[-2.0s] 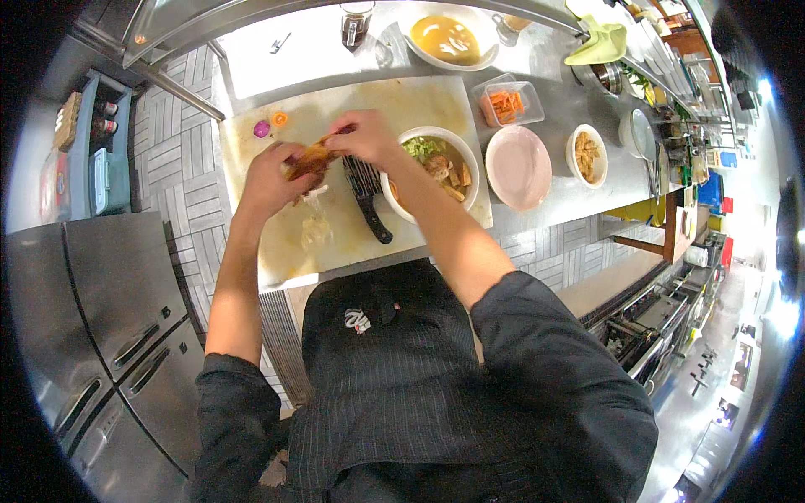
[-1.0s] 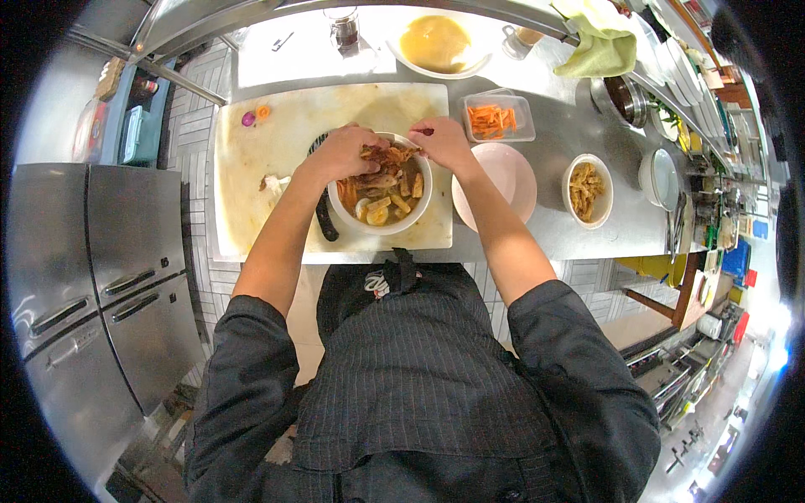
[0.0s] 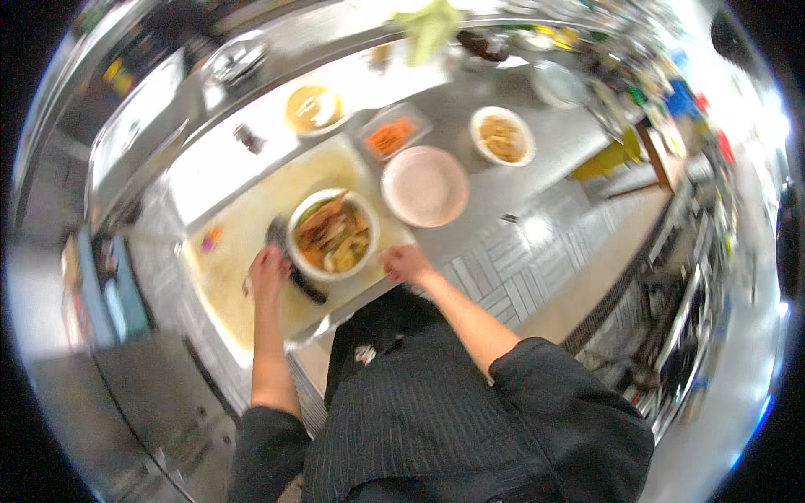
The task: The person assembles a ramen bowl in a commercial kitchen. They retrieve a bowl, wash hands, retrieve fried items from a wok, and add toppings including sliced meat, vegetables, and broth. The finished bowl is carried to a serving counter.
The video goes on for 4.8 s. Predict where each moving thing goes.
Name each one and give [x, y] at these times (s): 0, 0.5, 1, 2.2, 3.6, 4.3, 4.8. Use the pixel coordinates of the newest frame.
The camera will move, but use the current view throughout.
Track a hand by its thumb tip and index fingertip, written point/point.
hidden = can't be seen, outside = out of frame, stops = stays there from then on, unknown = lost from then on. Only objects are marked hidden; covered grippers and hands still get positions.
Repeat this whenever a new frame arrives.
stainless steel refrigerator door: [69, 415] [69, 415] [69, 415] [52, 205] hidden hidden hidden
yellow container of chopped green onions: hidden hidden hidden hidden hidden [539, 220] [499, 108]
left hand: [277, 251]/[280, 251] [206, 419]/[197, 417] outside unknown
right hand: [385, 259]/[384, 262] [404, 333]/[409, 324] [400, 353]/[402, 334] [71, 192]/[76, 182] [89, 362]/[93, 370] [516, 369]/[516, 370] [513, 377]/[508, 380]

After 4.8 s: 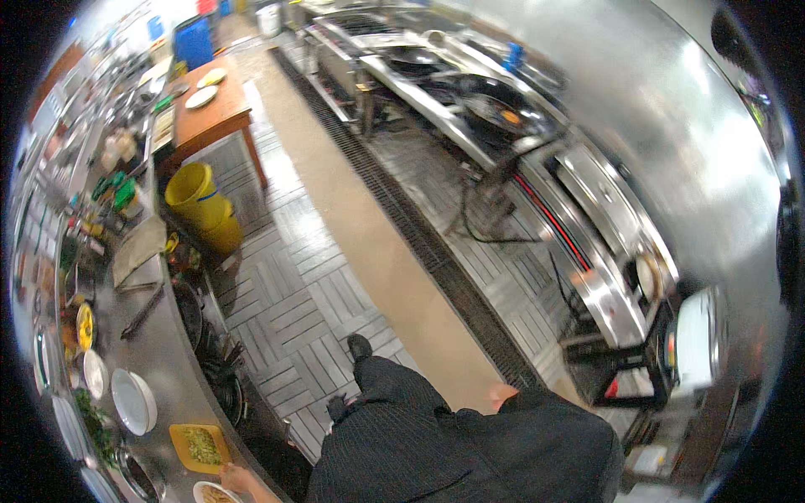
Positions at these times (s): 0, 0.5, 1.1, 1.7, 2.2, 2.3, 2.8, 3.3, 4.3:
yellow container of chopped green onions: [200, 448] [218, 425] stops
seasoning jar with green lid: hidden [111, 169] [119, 160] [110, 135] [178, 255] [201, 286] [267, 463] outside outside
left hand: [224, 454]/[220, 459] [262, 395]/[270, 406] [302, 375]/[304, 374] [324, 217]/[331, 222] [203, 237]/[184, 277] [226, 264]/[210, 305] [266, 422]/[278, 464] [448, 443]/[454, 444] outside
right hand: [481, 386]/[483, 389] [227, 181]/[238, 184] [124, 164]/[123, 164] [111, 133]/[100, 137] [166, 253]/[158, 278] [184, 291]/[182, 314] [279, 458]/[245, 479] outside outside

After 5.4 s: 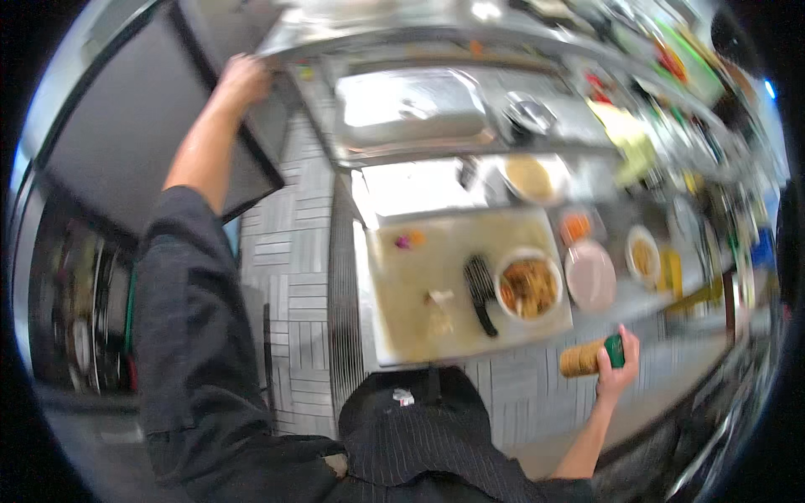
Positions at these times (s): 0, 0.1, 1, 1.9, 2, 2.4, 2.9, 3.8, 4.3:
stainless steel refrigerator door: [145, 138] [146, 125] [123, 309] [629, 245] stops
seasoning jar with green lid: [591, 357] [589, 364] [560, 354] [622, 197] [615, 199] [619, 205] stops
left hand: [300, 67]/[303, 64] [273, 88]/[272, 85] [135, 407]/[135, 384] [439, 422]/[424, 413] [500, 400]/[485, 392] [576, 336]/[565, 334] [579, 337]/[568, 333] [535, 367]/[519, 367] [522, 374]/[508, 373]
right hand: [604, 352]/[621, 326] [601, 367]/[619, 344] [570, 345]/[586, 327] [615, 192]/[627, 184] [611, 191]/[621, 184] [650, 269]/[655, 263] [647, 269]/[649, 257] [665, 259]/[661, 254] [661, 264]/[658, 259]

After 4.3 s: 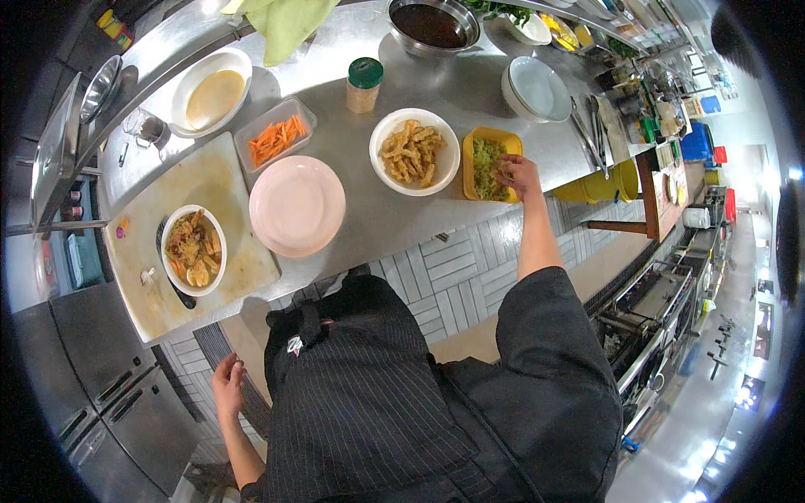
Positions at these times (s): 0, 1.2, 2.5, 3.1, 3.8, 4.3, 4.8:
piece of fried meat: [185, 230] [185, 230] [185, 230] [185, 230] [185, 247] [207, 227] [208, 231]
pinch of chopped green onions: [499, 174] [507, 171] [197, 246] [197, 259] [214, 249] [213, 252] [213, 257]
left hand: [237, 363]/[235, 357] [245, 374]/[242, 367] [191, 330]/[191, 317] [183, 324]/[184, 312] [189, 266]/[196, 262] [176, 250]/[193, 246] [169, 254]/[190, 247]
right hand: [506, 166]/[502, 156] [515, 157]/[509, 153] [200, 256]/[200, 246] [186, 249]/[194, 242] [190, 246]/[198, 250] [238, 269]/[246, 273] [239, 281]/[248, 284]

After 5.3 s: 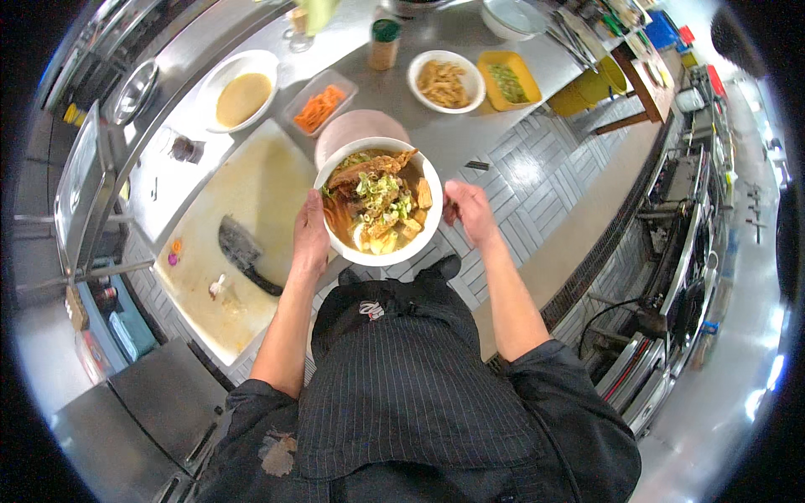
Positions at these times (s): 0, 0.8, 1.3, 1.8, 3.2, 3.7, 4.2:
white bowl of ramen: [379, 201] [625, 155] [637, 170] [585, 163] [466, 173] [449, 187] [454, 192]
piece of fried meat: [370, 169] [610, 135] [634, 146] [582, 131] [460, 140] [426, 149] [427, 146]
pinch of chopped green onions: [384, 196] [616, 152] [638, 165] [590, 156] [470, 163] [439, 171] [438, 173]
large white bowl of broth: [239, 92] [239, 92] [239, 92] [239, 92] [266, 184] [337, 179] [376, 168]
left hand: [313, 190]/[329, 190] [601, 119]/[590, 128] [622, 139]/[616, 145] [353, 136]/[359, 140] [261, 242]/[272, 241] [306, 265]/[316, 257] [338, 254]/[342, 244]
right hand: [447, 187]/[443, 205] [639, 182]/[617, 173] [656, 201]/[636, 180] [627, 193]/[597, 164] [518, 198]/[493, 175] [493, 197]/[464, 187] [486, 193]/[470, 201]

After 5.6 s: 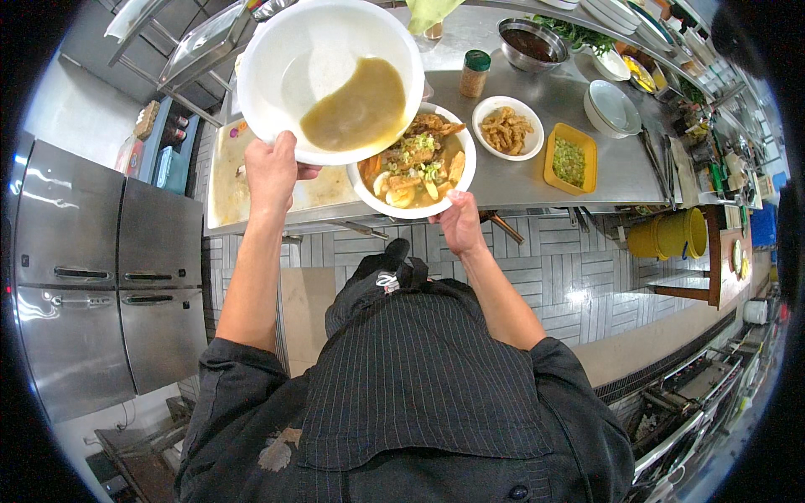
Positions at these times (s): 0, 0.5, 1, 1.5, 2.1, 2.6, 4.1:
white bowl of ramen: [413, 161] [415, 158] [417, 157] [429, 158] [461, 166] [490, 173] [709, 362]
piece of fried meat: [433, 126] [437, 121] [439, 123] [442, 128] [487, 141] [525, 164] [713, 366]
pinch of chopped green onions: [421, 150] [429, 153] [431, 152] [443, 156] [477, 171] [509, 182] [708, 368]
large white bowl of broth: [330, 80] [334, 78] [341, 74] [331, 80] [316, 63] [308, 45] hidden
left hand: [292, 135]/[304, 133] [295, 129]/[307, 128] [302, 125]/[316, 126] [300, 123]/[309, 127] [301, 90]/[305, 92] [299, 59]/[307, 65] [716, 345]/[707, 345]
right hand: [454, 189]/[436, 189] [456, 186]/[438, 186] [457, 188]/[439, 185] [464, 197]/[448, 182] [474, 221]/[478, 196] [481, 225]/[492, 204] [643, 416]/[643, 405]

